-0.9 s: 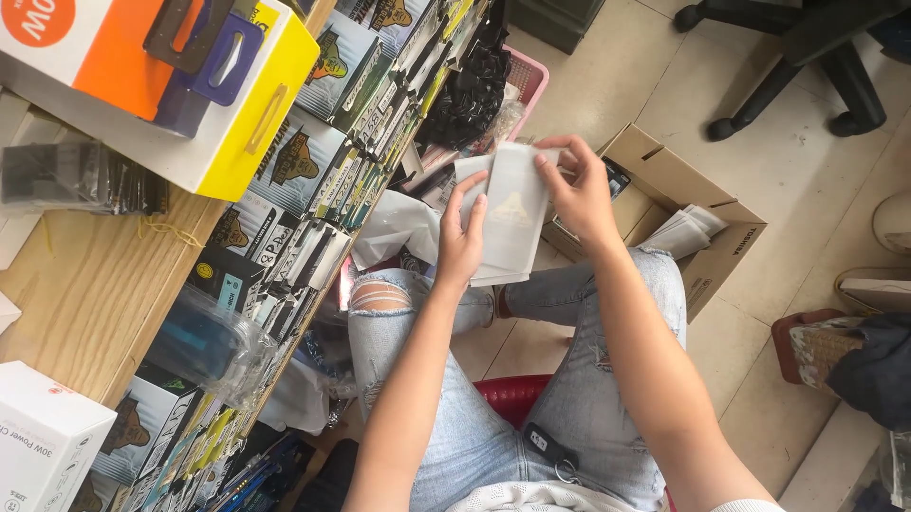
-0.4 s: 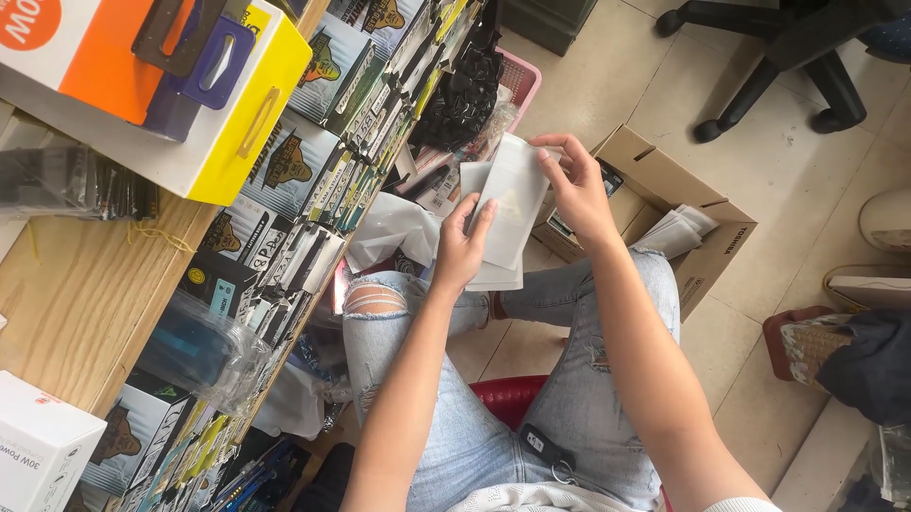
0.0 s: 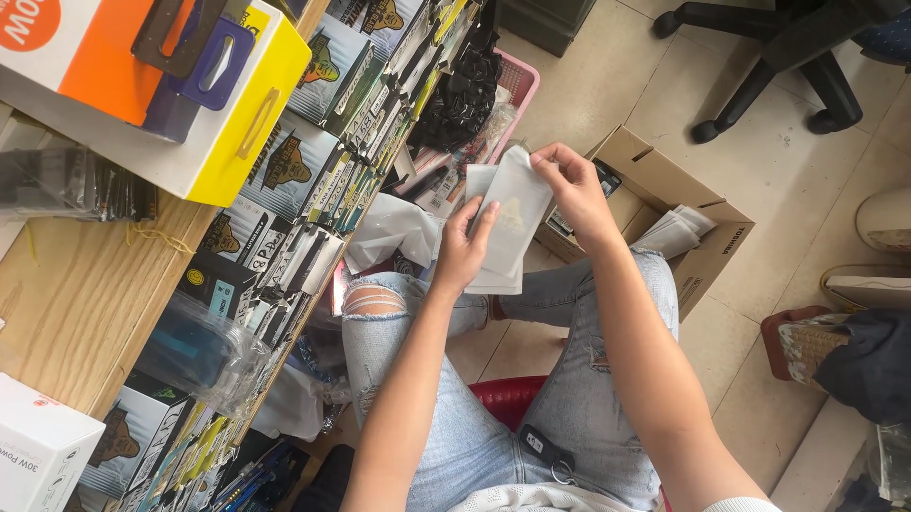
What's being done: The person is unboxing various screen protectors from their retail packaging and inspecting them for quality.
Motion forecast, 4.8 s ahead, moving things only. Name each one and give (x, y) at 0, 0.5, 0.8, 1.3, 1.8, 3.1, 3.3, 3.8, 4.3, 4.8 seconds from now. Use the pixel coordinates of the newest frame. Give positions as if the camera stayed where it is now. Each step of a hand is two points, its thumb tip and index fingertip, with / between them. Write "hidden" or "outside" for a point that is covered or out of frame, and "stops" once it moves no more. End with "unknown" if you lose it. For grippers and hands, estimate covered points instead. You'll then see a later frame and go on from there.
black screen protector with gold logo: (511, 210) (527, 182) (545, 164) (610, 118) (533, 157) (536, 159) (521, 149) stops
bunch of white translucent sleeves: (503, 223) (509, 226) (512, 227) (505, 223) (494, 241) (500, 239) (492, 236) stops
left hand: (499, 204)/(505, 210) (503, 201)/(515, 209) (508, 207)/(517, 216) (497, 203)/(509, 213) (489, 204)/(501, 220) (496, 194)/(503, 220) (477, 197)/(491, 211) stops
right hand: (530, 160)/(525, 167) (545, 140)/(539, 143) (562, 135)/(553, 141) (630, 116)/(619, 128) (539, 141)/(539, 153) (540, 148)/(556, 93) (501, 194)/(490, 152) (513, 170)/(501, 141) (497, 203)/(482, 159) (507, 172)/(507, 129)

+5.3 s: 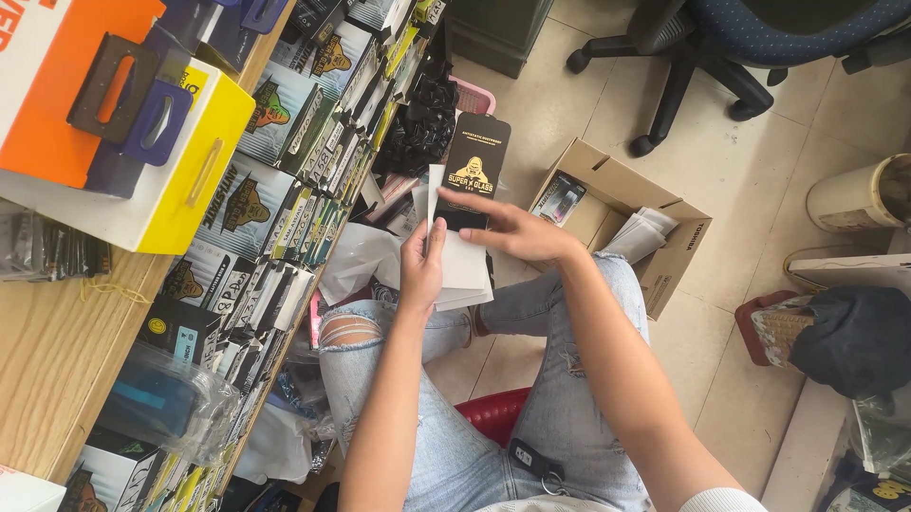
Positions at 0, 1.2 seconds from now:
left hand: (440, 219)/(456, 226) (439, 221)/(451, 208)
right hand: (459, 235)/(438, 192) (462, 237)/(432, 216)

